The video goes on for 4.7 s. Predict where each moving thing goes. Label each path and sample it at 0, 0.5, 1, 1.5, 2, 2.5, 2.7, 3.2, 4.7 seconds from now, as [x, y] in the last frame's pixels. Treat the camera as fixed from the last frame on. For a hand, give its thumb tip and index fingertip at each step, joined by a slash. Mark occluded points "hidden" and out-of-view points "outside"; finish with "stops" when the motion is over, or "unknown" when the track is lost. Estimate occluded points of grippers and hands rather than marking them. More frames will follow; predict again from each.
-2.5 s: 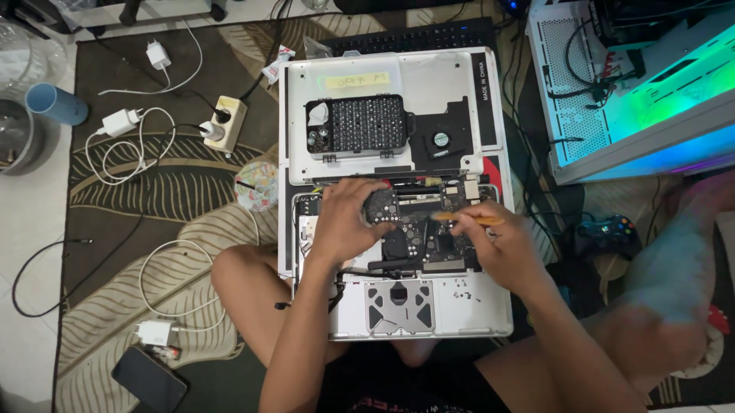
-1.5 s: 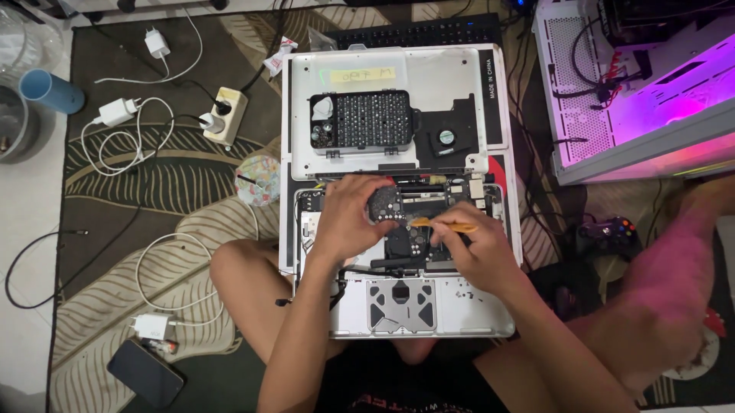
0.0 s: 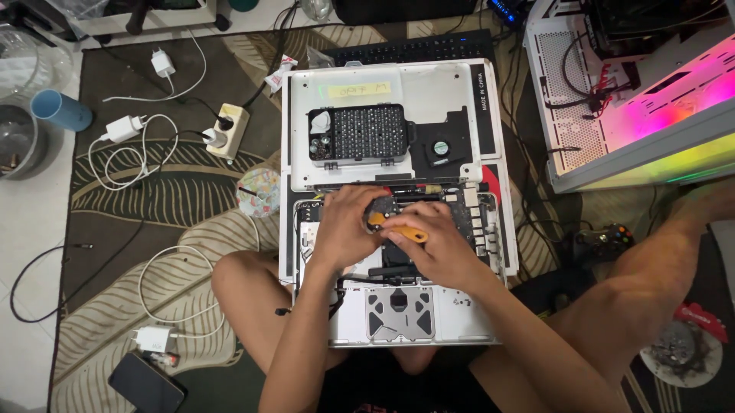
small orange-handled brush: [397, 227] [417, 214] [429, 221] [439, 225] [446, 223] [456, 221] [463, 218] [481, 209] [472, 219]
right hand: [395, 235]/[386, 230] [411, 218]/[400, 215] [424, 222]/[418, 227] [437, 222]/[429, 231] [445, 221]/[439, 231] [455, 220]/[450, 231] [458, 217]/[452, 231] [471, 208]/[466, 221] [462, 217]/[460, 230]

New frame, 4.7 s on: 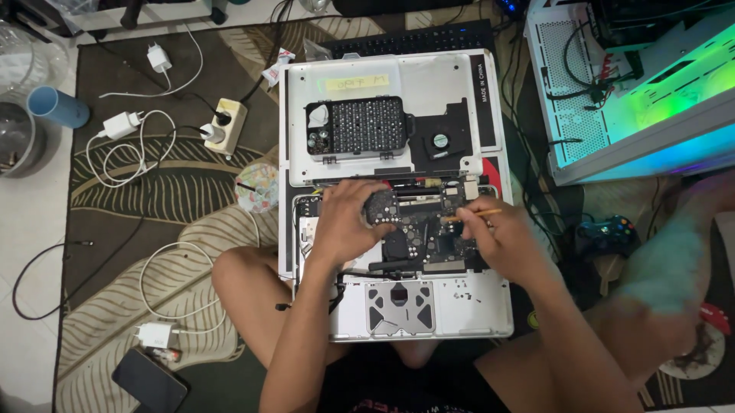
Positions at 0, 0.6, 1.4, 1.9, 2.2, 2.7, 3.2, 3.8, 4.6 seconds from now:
small orange-handled brush: [472, 215] [428, 240] [459, 238] [462, 233] [470, 229] [489, 217] [492, 217] [486, 231] [650, 195]
right hand: [462, 212]/[460, 225] [425, 244]/[421, 253] [454, 238]/[452, 251] [455, 234]/[455, 249] [463, 233]/[464, 249] [478, 222]/[475, 232] [486, 219]/[480, 230] [478, 226]/[475, 247] [644, 194]/[640, 180]

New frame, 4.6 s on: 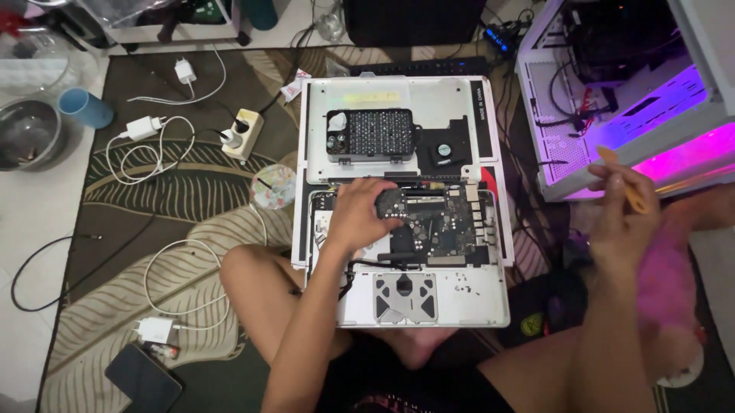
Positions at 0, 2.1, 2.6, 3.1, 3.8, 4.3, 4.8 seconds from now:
small orange-handled brush: [622, 180] hidden [521, 84] [580, 100] [520, 159] [489, 206] [473, 205]
left hand: [399, 224]/[396, 188] [393, 220]/[387, 191] [392, 222]/[395, 190] [388, 220]/[388, 189] [382, 227]/[378, 195] [387, 225]/[385, 192] [389, 228]/[387, 192]
right hand: [618, 179]/[613, 169] [540, 95]/[554, 87] [509, 107]/[511, 104] [577, 113]/[578, 107] [497, 169]/[498, 162] [473, 210]/[473, 199] [469, 206]/[459, 201]

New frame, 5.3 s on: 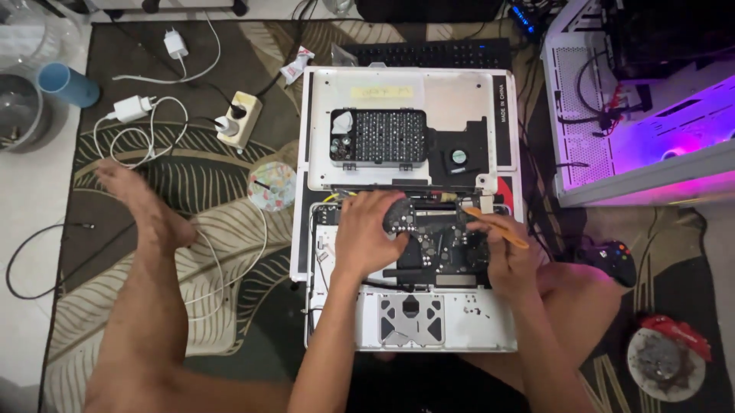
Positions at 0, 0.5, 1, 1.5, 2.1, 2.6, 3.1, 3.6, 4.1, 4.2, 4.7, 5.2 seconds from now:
small orange-handled brush: [495, 226] [498, 225] [492, 229] [495, 233] [423, 225] [426, 232] [443, 235] [452, 245] [474, 252] [474, 252] [479, 267] [478, 277]
left hand: [405, 240]/[404, 199] [405, 239]/[404, 197] [402, 237]/[398, 191] [407, 234]/[402, 194] [373, 214]/[396, 193] [380, 209]/[396, 195] [401, 215]/[403, 204] [407, 216]/[403, 210] stops
right hand: [492, 230]/[477, 222] [491, 226]/[478, 218] [489, 231]/[476, 224] [485, 230]/[475, 226] [409, 229]/[402, 220] [412, 234]/[406, 231] [431, 238]/[422, 236] [440, 243]/[432, 247] [461, 249]/[452, 249] [462, 251]/[453, 250] [468, 265]/[455, 267] [465, 279]/[454, 279]

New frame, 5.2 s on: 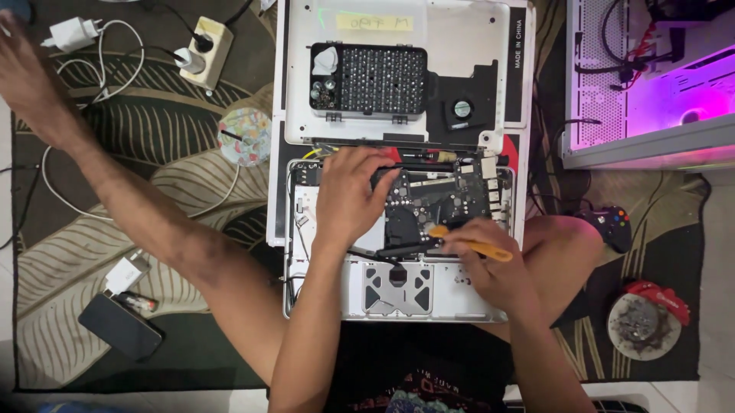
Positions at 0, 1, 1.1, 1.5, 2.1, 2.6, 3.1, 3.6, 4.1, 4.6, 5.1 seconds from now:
small orange-handled brush: [471, 243] [515, 249] [520, 246] [525, 246] [519, 246] [519, 191] [517, 200] stops
left hand: [400, 174]/[394, 167] [401, 174]/[397, 166] [401, 174]/[397, 166] [407, 183]/[397, 169] [407, 222]/[399, 164] [406, 209]/[399, 160] stops
right hand: [456, 246]/[445, 244] [502, 242]/[488, 245] [505, 241]/[492, 242] [510, 242]/[500, 242] [506, 236]/[492, 234] [511, 182]/[493, 186] [505, 189]/[490, 196] [502, 194]/[491, 199] [501, 191]/[489, 200] [509, 190]/[493, 199] [508, 192]/[494, 199]

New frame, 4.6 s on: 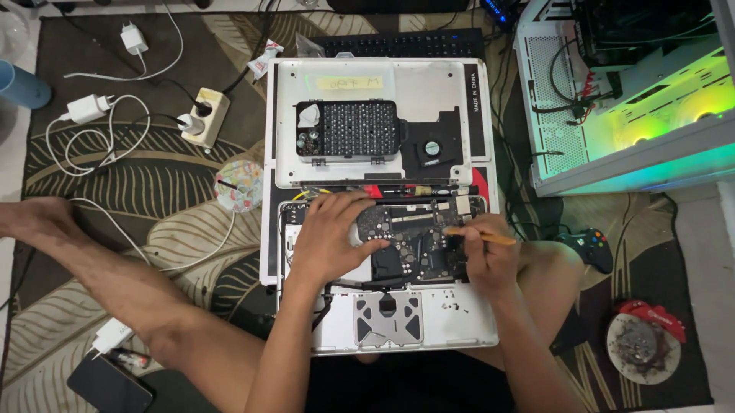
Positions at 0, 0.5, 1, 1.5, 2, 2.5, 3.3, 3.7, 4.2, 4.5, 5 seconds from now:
small orange-handled brush: [480, 235] [480, 234] [480, 230] [483, 229] [482, 229] [485, 231] [483, 229] [478, 230] [471, 233] [458, 242] [441, 254]
right hand: [471, 224]/[460, 234] [471, 226]/[461, 234] [471, 224]/[463, 231] [476, 221]/[464, 232] [473, 222]/[464, 229] [475, 223]/[466, 232] [474, 220]/[460, 230] [469, 223]/[456, 232] [461, 231]/[450, 237] [446, 241]/[440, 246] [424, 260]/[419, 254]

